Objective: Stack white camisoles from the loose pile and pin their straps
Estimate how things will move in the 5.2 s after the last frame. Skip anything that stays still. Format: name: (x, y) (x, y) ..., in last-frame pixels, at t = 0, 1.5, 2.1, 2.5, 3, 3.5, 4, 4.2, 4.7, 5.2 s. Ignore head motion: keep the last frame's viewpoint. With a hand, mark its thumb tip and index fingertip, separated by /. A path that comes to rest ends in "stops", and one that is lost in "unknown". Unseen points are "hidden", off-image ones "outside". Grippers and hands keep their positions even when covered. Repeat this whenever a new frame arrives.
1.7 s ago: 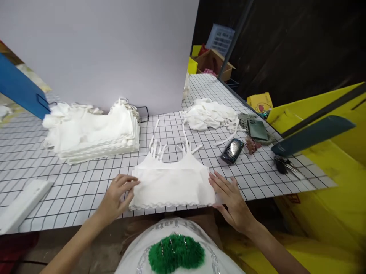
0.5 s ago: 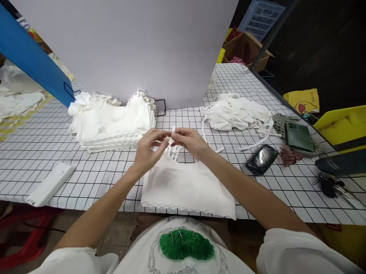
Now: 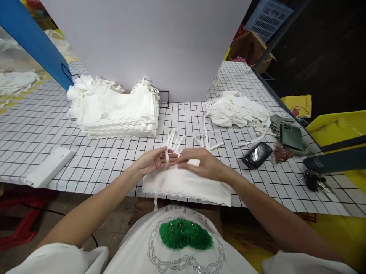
white camisole: (186, 183) (185, 169) (186, 175) (186, 175) (187, 175) (187, 178) (187, 179) (187, 178) (186, 178) (189, 174)
left hand: (168, 147)/(174, 152) (163, 146)/(170, 149) (172, 140)/(176, 142) (179, 148)/(176, 149) (176, 157)/(174, 154) (175, 161)/(174, 162) (175, 162)/(173, 164) (176, 162)/(173, 164) (176, 162)/(171, 163) (174, 162)/(170, 163)
right hand: (178, 168)/(176, 171) (166, 211)/(174, 211) (175, 138)/(175, 138) (179, 140)/(180, 134) (180, 147)/(180, 150) (177, 156)/(180, 161) (178, 156)/(182, 161) (176, 156)/(179, 161) (173, 154)/(175, 156) (164, 119)/(167, 128)

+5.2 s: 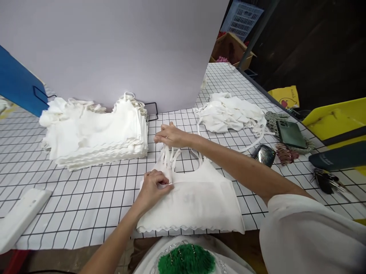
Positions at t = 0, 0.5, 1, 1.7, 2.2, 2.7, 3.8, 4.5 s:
white camisole: (190, 201) (188, 200) (188, 203) (197, 205) (209, 216) (222, 241) (216, 242) (215, 237)
left hand: (171, 185)/(166, 188) (166, 180)/(165, 175) (190, 157)/(189, 156) (206, 131)/(204, 139) (211, 133)/(213, 135) (232, 152)/(223, 165) (229, 166)/(219, 159) (231, 161)/(220, 160)
right hand: (152, 139)/(158, 146) (185, 129)/(180, 130) (201, 136)/(202, 139) (206, 134)/(206, 136) (213, 149)/(213, 152) (231, 154)/(218, 157) (226, 160)/(225, 165) (222, 160)/(219, 157)

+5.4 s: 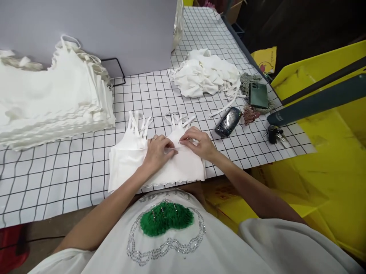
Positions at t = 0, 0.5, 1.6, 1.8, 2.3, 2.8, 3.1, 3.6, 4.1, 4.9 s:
right hand: (181, 141)/(182, 143) (176, 145)/(178, 148) (177, 146)/(178, 149) (177, 147)/(177, 149) (177, 146)/(177, 150) (177, 146)/(177, 149) (177, 145)/(177, 149) (178, 145)/(178, 150) (180, 145)/(182, 152) (179, 105)/(184, 108)

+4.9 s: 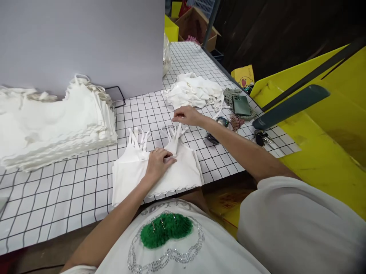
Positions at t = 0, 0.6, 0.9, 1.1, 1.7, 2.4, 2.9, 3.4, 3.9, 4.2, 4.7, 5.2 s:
white camisole: hidden hidden hidden (199, 89) (198, 78) (195, 69) (155, 120) (149, 111) (150, 129) (151, 110) (136, 116) (164, 114)
left hand: (174, 159)/(172, 158) (158, 174)/(157, 155) (151, 180)/(149, 163) (142, 177)/(142, 162) (129, 176)/(131, 162) (146, 34)/(141, 21) unknown
right hand: (172, 120)/(177, 122) (176, 170)/(170, 148) (197, 136)/(193, 125) (195, 99)/(195, 93) (209, 58)/(211, 62) unknown

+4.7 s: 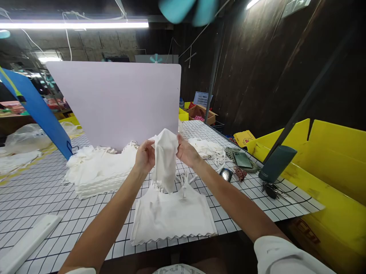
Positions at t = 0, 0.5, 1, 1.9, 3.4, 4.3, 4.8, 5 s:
white camisole: (166, 158) (178, 157) (176, 145) (182, 151) (168, 121) (175, 201) (172, 209) (173, 212)
left hand: (156, 141)/(154, 142) (165, 132)/(167, 137) (156, 138)/(152, 138) (158, 131)/(156, 136) (140, 120)/(135, 116) (141, 211)/(148, 210) (141, 221)/(152, 211) (151, 234)/(158, 215)
right hand: (175, 133)/(167, 143) (163, 140)/(164, 139) (189, 120)/(192, 122) (188, 132)/(188, 131) (197, 105)/(200, 106) (210, 204)/(207, 207) (206, 220)/(195, 206) (200, 234)/(193, 209)

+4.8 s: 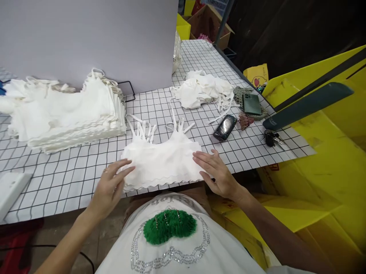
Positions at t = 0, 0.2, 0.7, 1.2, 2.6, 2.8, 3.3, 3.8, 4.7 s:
left hand: (126, 177)/(139, 167) (141, 184)/(148, 168) (132, 135)/(132, 139) (134, 133)/(134, 135) (138, 138)/(140, 135) (139, 136)/(141, 133) (139, 136)/(140, 134) (154, 150)/(150, 146) (156, 151)/(154, 153)
right hand: (201, 172)/(190, 161) (192, 181)/(188, 161) (163, 136)/(158, 135) (133, 126)/(137, 134) (145, 126)/(133, 128) (146, 127)/(136, 130) (141, 136)/(135, 133) (153, 138)/(152, 140) (155, 146)/(157, 150)

